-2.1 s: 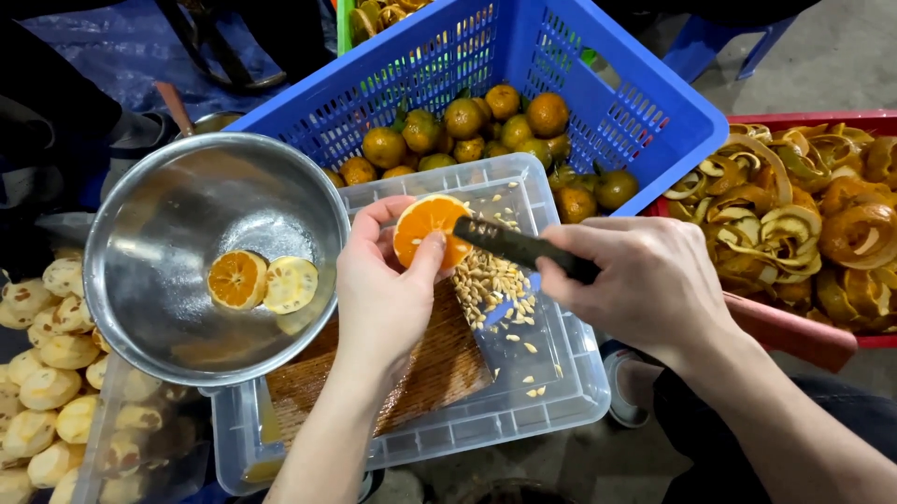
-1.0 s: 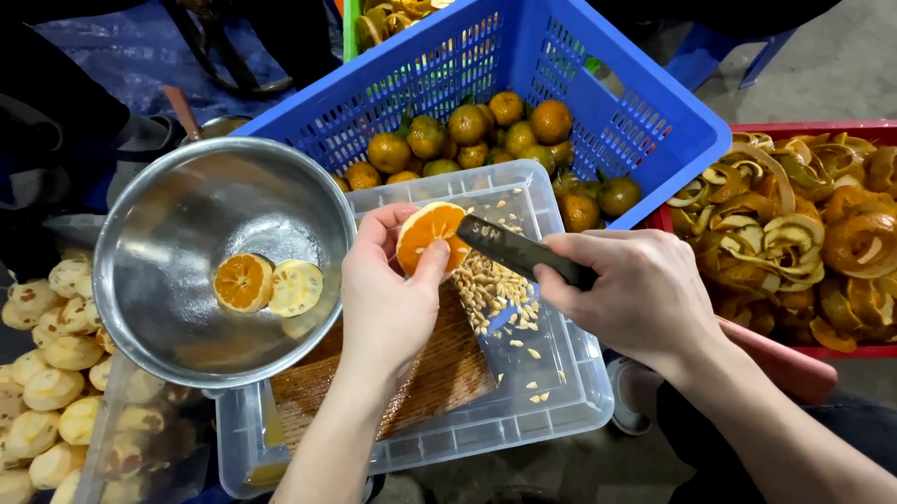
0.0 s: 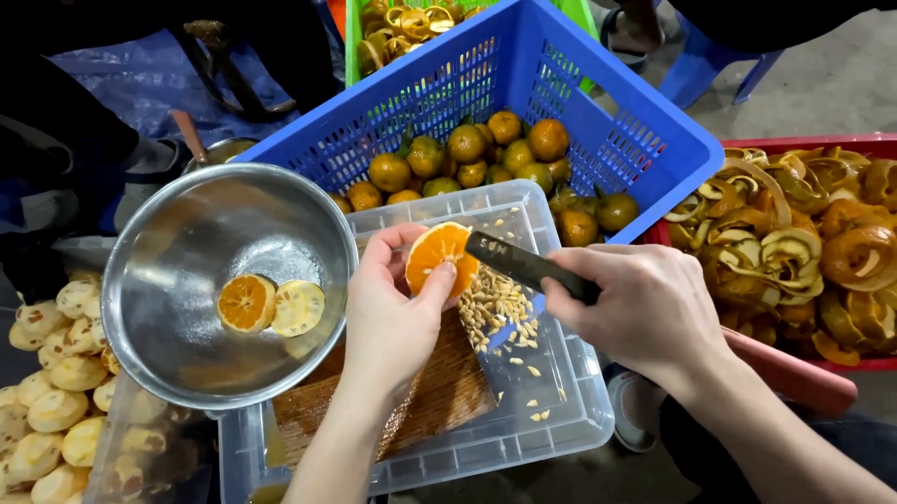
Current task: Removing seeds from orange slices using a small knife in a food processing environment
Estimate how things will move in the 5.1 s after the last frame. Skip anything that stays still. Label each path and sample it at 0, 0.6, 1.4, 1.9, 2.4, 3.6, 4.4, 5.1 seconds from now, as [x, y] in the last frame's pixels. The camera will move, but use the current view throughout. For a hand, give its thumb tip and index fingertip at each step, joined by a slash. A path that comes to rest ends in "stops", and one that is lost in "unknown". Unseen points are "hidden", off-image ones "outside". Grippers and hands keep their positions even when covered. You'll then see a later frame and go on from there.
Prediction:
left hand: [448, 266]/[432, 237] [441, 261]/[423, 232] [433, 253]/[411, 246] [436, 261]/[414, 253] [436, 260]/[413, 249] [438, 254]/[425, 241] [444, 263]/[421, 250] [441, 261]/[422, 239]
right hand: [560, 281]/[552, 272] [555, 286]/[557, 294] [548, 291]/[533, 266] [543, 288]/[536, 272] [549, 287]/[536, 274] [550, 289]/[539, 271] [545, 298]/[539, 288] [555, 292]/[544, 281]

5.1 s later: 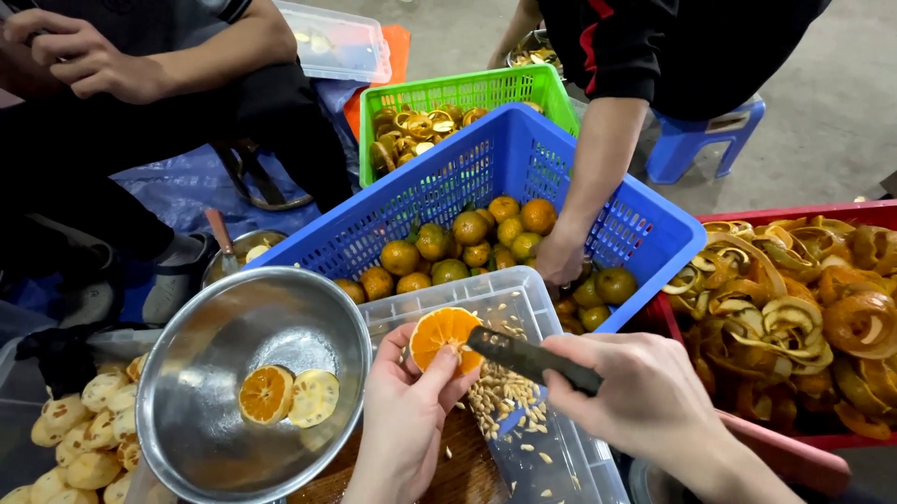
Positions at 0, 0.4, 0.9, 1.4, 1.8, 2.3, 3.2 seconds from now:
knife with dark blade and reddish handle: [558, 370] [557, 374] [566, 356] [563, 361] [552, 377] [553, 366] [559, 345]
orange slice with pale rim: [446, 340] [446, 339] [453, 337] [459, 335] [457, 332] [487, 334] [461, 328]
left hand: [449, 350]/[431, 328] [452, 367]/[427, 327] [436, 340]/[429, 329] [454, 350]/[431, 321] [422, 333]/[438, 321] [478, 377]/[490, 365] [446, 348]/[442, 317]
right hand: [559, 377]/[547, 365] [555, 382]/[542, 371] [564, 364]/[556, 349] [561, 370]/[548, 347] [555, 388]/[543, 362] [547, 379]/[537, 351] [557, 357]/[538, 345]

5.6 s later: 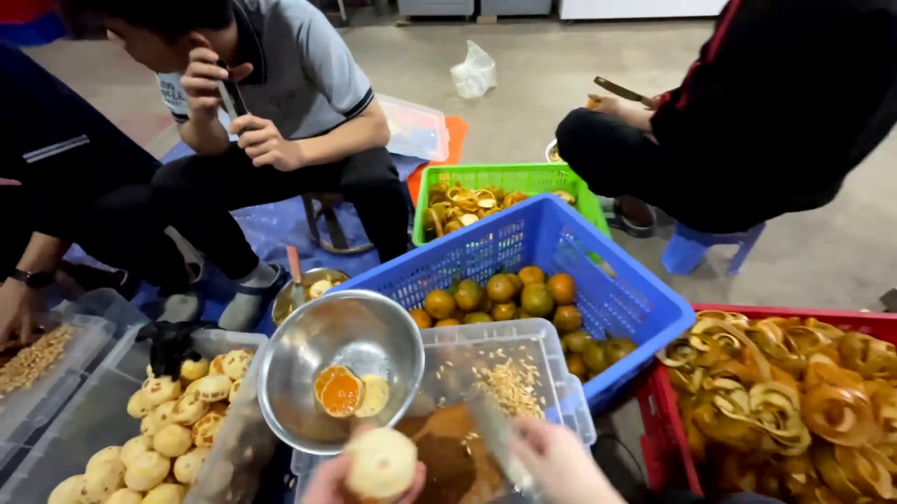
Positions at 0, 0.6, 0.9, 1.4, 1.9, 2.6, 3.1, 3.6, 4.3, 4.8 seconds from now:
knife with dark blade and reddish handle: [502, 441] [569, 480] outside [584, 485] outside outside outside outside outside outside
peeled orange: [380, 463] [513, 491] [511, 492] [505, 491] [498, 488] stops
left hand: [369, 457]/[363, 437] outside/[514, 476] outside/[506, 475] outside/[492, 468] [498, 502]/[482, 464] stops
right hand: [510, 445]/[508, 449] outside/[584, 488] outside/[583, 499] outside/[603, 481] outside outside outside outside outside outside

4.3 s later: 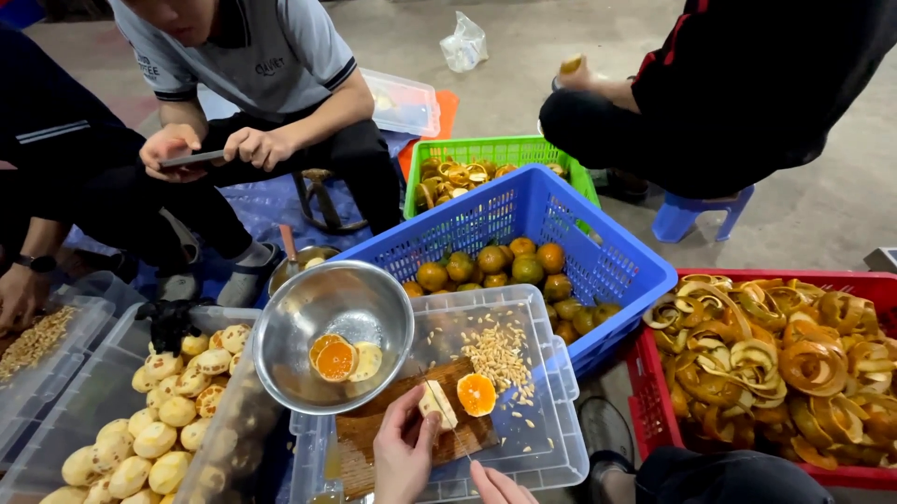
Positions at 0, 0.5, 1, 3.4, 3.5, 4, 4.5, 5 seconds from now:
knife with dark blade and reddish handle: [460, 440] [457, 434] [451, 424] [448, 436] [444, 431] [448, 432] [509, 416] [503, 328]
peeled orange: [435, 405] [437, 406] [435, 403] [429, 405] [432, 406] [414, 410] [422, 422] [449, 330]
thick round orange slice: hidden hidden hidden [440, 403] [443, 404] [399, 394] stops
left hand: [433, 413]/[422, 387] [437, 417]/[427, 388] [433, 417]/[423, 388] [425, 416]/[420, 394] [429, 415]/[420, 393] [417, 411]/[405, 399] [407, 428]/[402, 407] [436, 329]/[439, 321]
right hand: [463, 501]/[469, 463] [467, 493]/[467, 459] [459, 485]/[459, 445] [450, 490]/[453, 458] [448, 477]/[444, 439] [462, 470]/[461, 460] [551, 465]/[543, 412] [518, 338]/[509, 323]

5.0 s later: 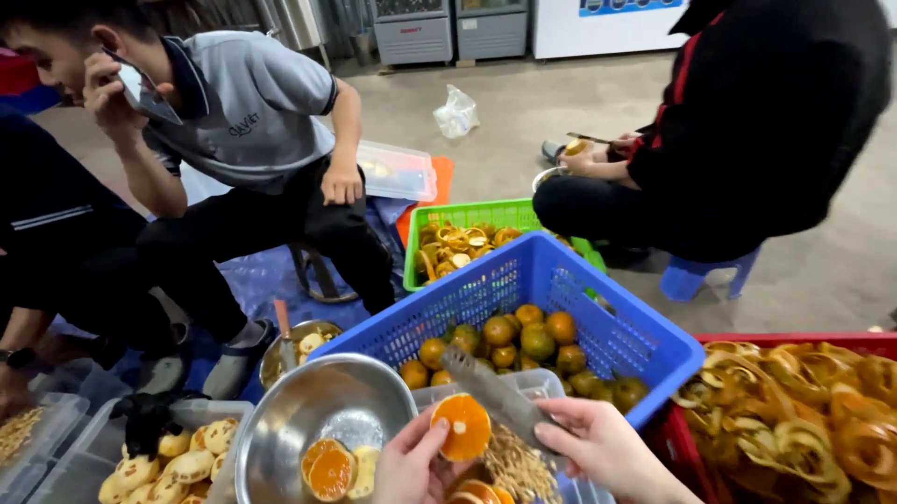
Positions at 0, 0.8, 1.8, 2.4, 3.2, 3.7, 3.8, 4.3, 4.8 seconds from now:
knife with dark blade and reddish handle: [519, 413] [530, 380] [525, 399] [537, 422] [538, 438] [553, 425] [554, 434] [525, 463] [528, 451]
peeled orange: [460, 427] [345, 438] [343, 470] stops
small orange end slice: [503, 496] [503, 496] [499, 500] [475, 432] [471, 434] [416, 423] [356, 436] [322, 461] [322, 461]
round seeded orange slice: [478, 491] [478, 491] [478, 491] [478, 491] [478, 491] [478, 491] [478, 491] outside outside
left hand: [445, 420]/[447, 407] [350, 441]/[350, 425] outside/[487, 482] [471, 434]/[459, 425] [469, 433]/[459, 429] [410, 430]/[402, 400] [357, 436]/[351, 404] outside outside/[464, 497]
right hand: [538, 427]/[525, 405] [539, 391]/[535, 382] [532, 411]/[527, 411] [542, 439]/[537, 433] [551, 449]/[548, 447] [561, 441]/[557, 411] [558, 445]/[550, 412] [544, 469]/[543, 463] [553, 455]/[538, 437]

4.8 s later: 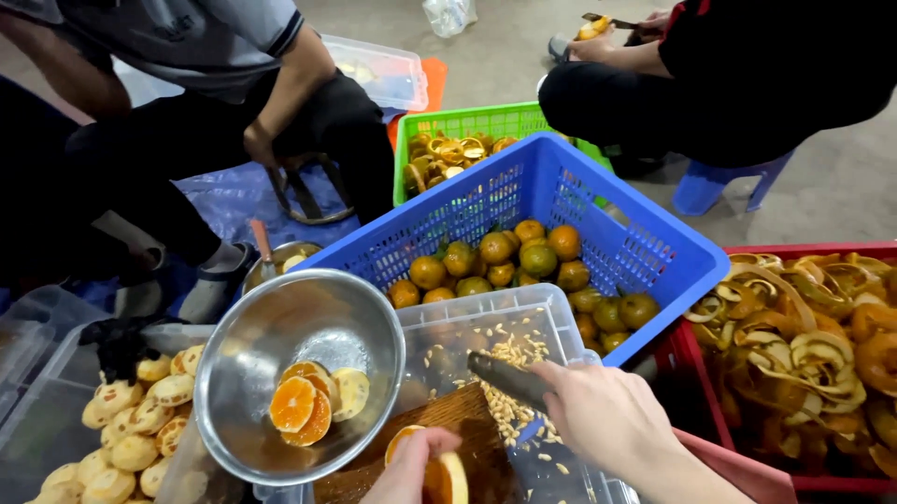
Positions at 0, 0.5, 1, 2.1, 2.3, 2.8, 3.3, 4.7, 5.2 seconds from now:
knife with dark blade and reddish handle: [533, 391] [553, 352] [564, 363] [556, 386] [562, 372] [565, 372] [557, 390] [563, 380] [584, 368]
round seeded orange slice: [447, 479] [475, 374] [465, 371] [463, 372] [463, 372] [474, 375] [476, 374] [479, 364] [472, 365]
left hand: [459, 500]/[460, 438] [462, 380]/[470, 363] [467, 376]/[453, 351] [463, 375]/[448, 347] [466, 373]/[447, 345] [472, 376]/[466, 347] [465, 376]/[461, 345] [460, 365]/[474, 348] [452, 366]/[458, 347]
right hand: [562, 394]/[544, 375] [559, 359]/[553, 341] [552, 377]/[556, 348] [549, 390]/[551, 369] [554, 381]/[557, 364] [557, 380]/[561, 364] [552, 395]/[554, 374] [557, 386]/[561, 373] [574, 380]/[573, 363]

